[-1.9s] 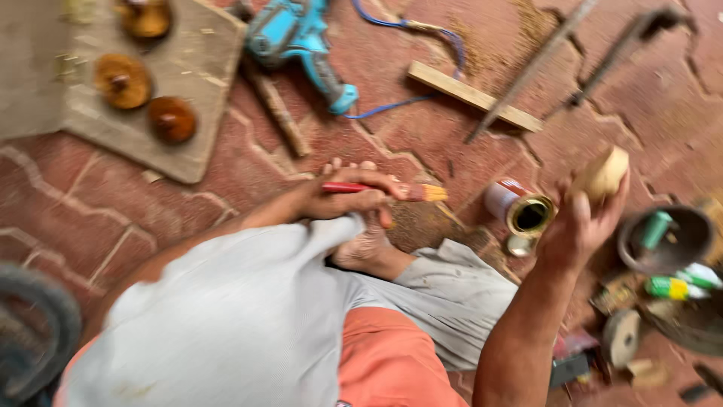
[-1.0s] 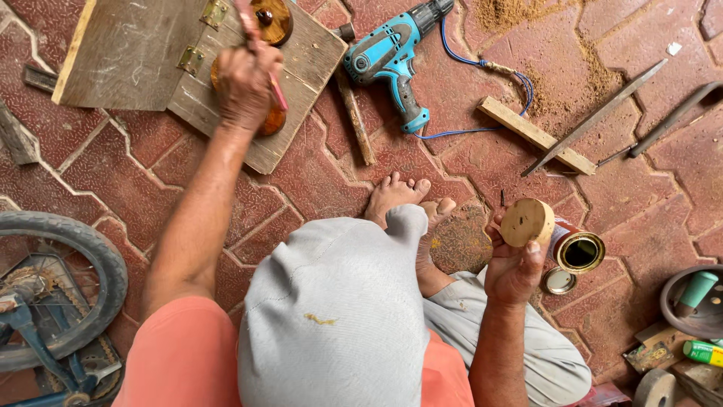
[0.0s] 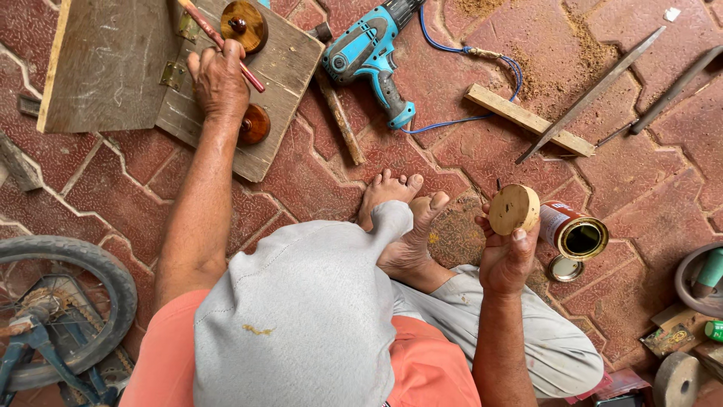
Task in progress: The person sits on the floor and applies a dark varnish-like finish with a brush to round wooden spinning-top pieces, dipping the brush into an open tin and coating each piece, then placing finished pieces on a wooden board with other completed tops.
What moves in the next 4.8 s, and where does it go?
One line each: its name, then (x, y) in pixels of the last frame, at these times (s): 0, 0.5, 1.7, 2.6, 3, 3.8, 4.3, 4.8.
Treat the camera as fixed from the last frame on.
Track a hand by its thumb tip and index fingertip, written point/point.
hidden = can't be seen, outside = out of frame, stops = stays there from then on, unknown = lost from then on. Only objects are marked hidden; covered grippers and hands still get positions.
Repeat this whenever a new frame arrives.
red-handled paintbrush: (217, 40) (297, 86) (476, 146) (498, 189) (483, 165) (490, 150) (474, 155) (669, 216)
pale wooden spinning top: (514, 210) (493, 215) (491, 224) (480, 234) (475, 223) (496, 212) (450, 213) (573, 283)
left hand: (232, 42)/(242, 33) (331, 116)/(321, 101) (463, 203)/(478, 188) (475, 223)/(491, 210) (480, 226)/(487, 193) (492, 214)/(493, 183) (458, 202)/(476, 184) (637, 264)/(636, 238)
right hand: (520, 233)/(524, 195) (488, 238)/(509, 198) (467, 240)/(509, 217) (448, 245)/(494, 210) (456, 249)/(519, 199) (496, 222)/(507, 198) (463, 237)/(465, 233) (572, 287)/(584, 281)

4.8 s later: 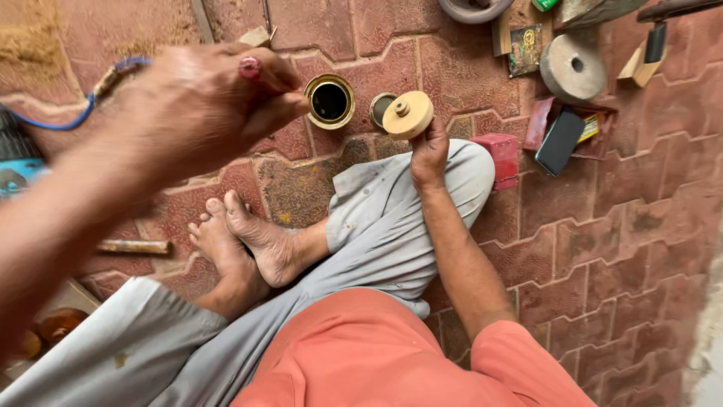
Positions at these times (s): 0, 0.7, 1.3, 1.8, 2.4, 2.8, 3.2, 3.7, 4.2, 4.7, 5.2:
red-handled paintbrush: (253, 59) (305, 98) (245, 90) (253, 96) (292, 114) (289, 114) (281, 108) (311, 112) (308, 123) (292, 122) (310, 137)
pale wooden spinning top: (408, 115) (393, 113) (383, 111) (375, 115) (377, 120) (375, 127) (375, 133) (382, 136) (392, 124) (380, 130) (369, 127)
left hand: (296, 115)/(280, 94) (321, 95)/(311, 96) (253, 76)/(251, 84) (257, 81)/(255, 89) (300, 103)/(293, 108) (310, 101)/(300, 105) (305, 90)/(293, 97) (322, 104)/(312, 107) (321, 111)/(314, 118) (322, 111)/(311, 115) (338, 124)/(324, 125)
right hand: (411, 119)/(411, 105) (399, 119)/(402, 104) (389, 119)/(388, 106) (385, 120)/(380, 108) (383, 126)/(384, 105) (388, 123)/(378, 109) (387, 128)/(375, 116) (393, 128)/(378, 117) (403, 122)/(389, 105) (392, 123)/(381, 109) (377, 127)/(370, 114)

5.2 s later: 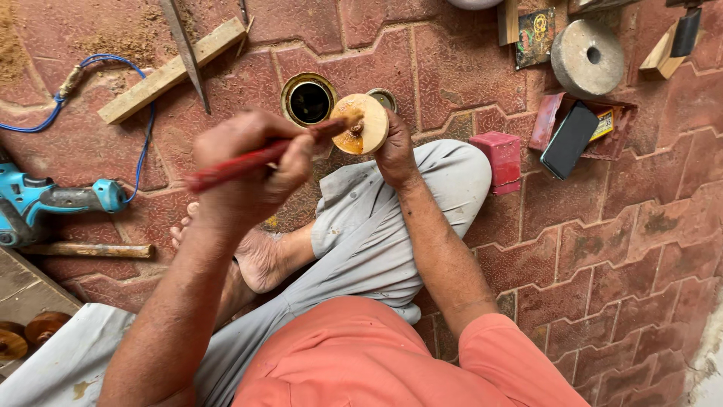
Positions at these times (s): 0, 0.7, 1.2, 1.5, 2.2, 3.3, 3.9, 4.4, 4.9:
red-handled paintbrush: (278, 150) (284, 164) (291, 162) (339, 139) (325, 158) (248, 128) (258, 114) (260, 117) (261, 100)
pale wooden spinning top: (359, 124) (346, 123) (350, 118) (347, 124) (339, 126) (368, 122) (381, 132) (390, 135) (397, 145)
left hand: (309, 136)/(293, 138) (309, 146)/(296, 147) (310, 150)/(299, 153) (361, 138)/(351, 130) (340, 145)/(318, 151) (279, 115)/(274, 121) (282, 107)/(275, 113) (288, 107)/(280, 112) (299, 90)/(288, 97)
right hand: (367, 125)/(360, 111) (357, 131)/(352, 121) (358, 124)/(357, 119) (347, 134)/(352, 124) (348, 134)/(354, 127) (378, 128)/(375, 111) (392, 135)/(380, 114) (405, 135)/(371, 123) (418, 125)/(370, 139)

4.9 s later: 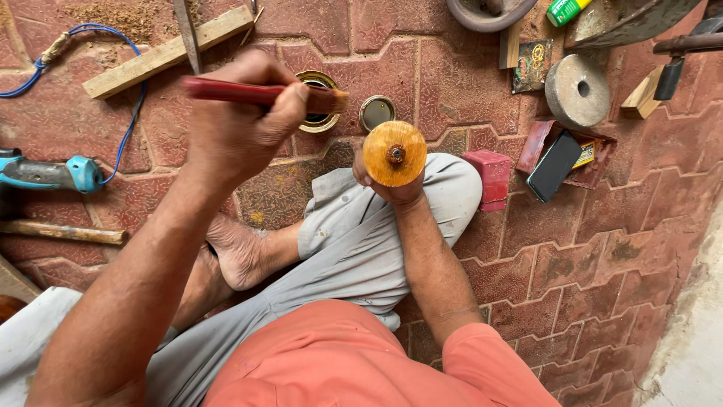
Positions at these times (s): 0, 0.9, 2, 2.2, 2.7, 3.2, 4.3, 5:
red-handled paintbrush: (268, 95) (271, 112) (312, 155) (304, 150) (326, 175) (300, 153) (291, 164) (290, 106)
pale wooden spinning top: (394, 154) (373, 160) (371, 161) (370, 161) (394, 140) (396, 133) (353, 136) (380, 113)
left hand: (308, 89)/(295, 95) (313, 118)/(305, 120) (337, 147)/(329, 138) (333, 135)/(327, 126) (335, 172)/(332, 166) (321, 150)/(317, 147) (325, 157)/(324, 144) (306, 102)/(290, 100)
right hand: (416, 136)/(368, 145) (397, 148)/(367, 132) (393, 150)/(360, 135) (396, 156)/(357, 136) (415, 134)/(383, 121) (404, 142)/(387, 118) (372, 139)/(360, 120) (392, 121)/(387, 97)

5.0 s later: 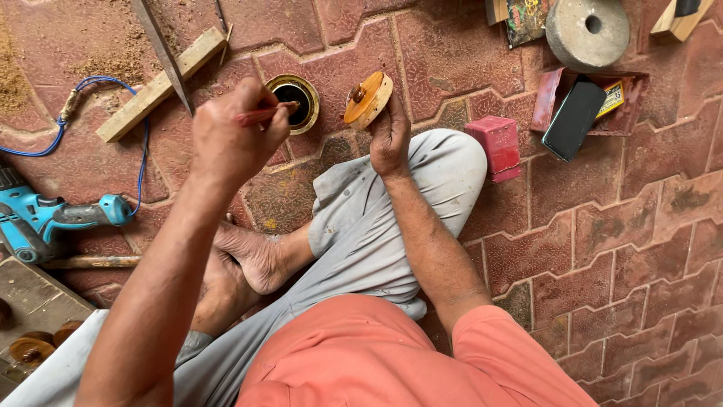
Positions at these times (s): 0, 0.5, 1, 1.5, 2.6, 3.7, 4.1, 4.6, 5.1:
red-handled paintbrush: (269, 113) (219, 108) (207, 119) (291, 160) (304, 152) (296, 154) (337, 131) (313, 146) (285, 134)
left hand: (284, 106)/(268, 107) (237, 97)/(229, 99) (221, 105)/(222, 108) (298, 153)/(291, 150) (309, 149)/(305, 144) (306, 151)/(300, 147) (353, 132)/(344, 122) (328, 146)/(320, 140) (307, 128)/(298, 122)
right hand: (381, 106)/(373, 83) (378, 106)/(366, 90) (369, 107)/(358, 95) (366, 103)/(354, 101) (383, 101)/(366, 99) (393, 98)/(379, 106) (391, 97)/(374, 103) (388, 98)/(373, 104) (365, 105)/(361, 103)

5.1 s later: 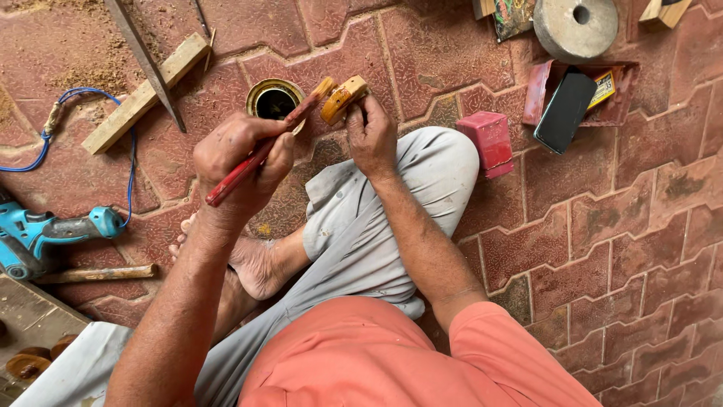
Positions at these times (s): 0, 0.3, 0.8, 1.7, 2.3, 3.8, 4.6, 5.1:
red-handled paintbrush: (271, 141) (309, 116) (290, 130) (237, 110) (210, 123) (261, 149) (266, 159) (295, 117)
pale wooden spinning top: (345, 99) (346, 95) (334, 107) (343, 100) (337, 103) (329, 107) (338, 102) (331, 99)
left hand: (294, 133)/(284, 128) (321, 108)/(309, 110) (303, 128)/(292, 127) (251, 103)/(241, 104) (223, 111)/(217, 111) (281, 143)/(272, 140) (275, 158)/(266, 158) (320, 105)/(298, 108)
right hand: (354, 105)/(350, 104) (351, 107)/(348, 101) (343, 112)/(344, 109) (352, 105)/(350, 100) (344, 110)/(343, 100) (340, 110)/(342, 113) (347, 106)/(344, 106) (335, 115)/(340, 117)

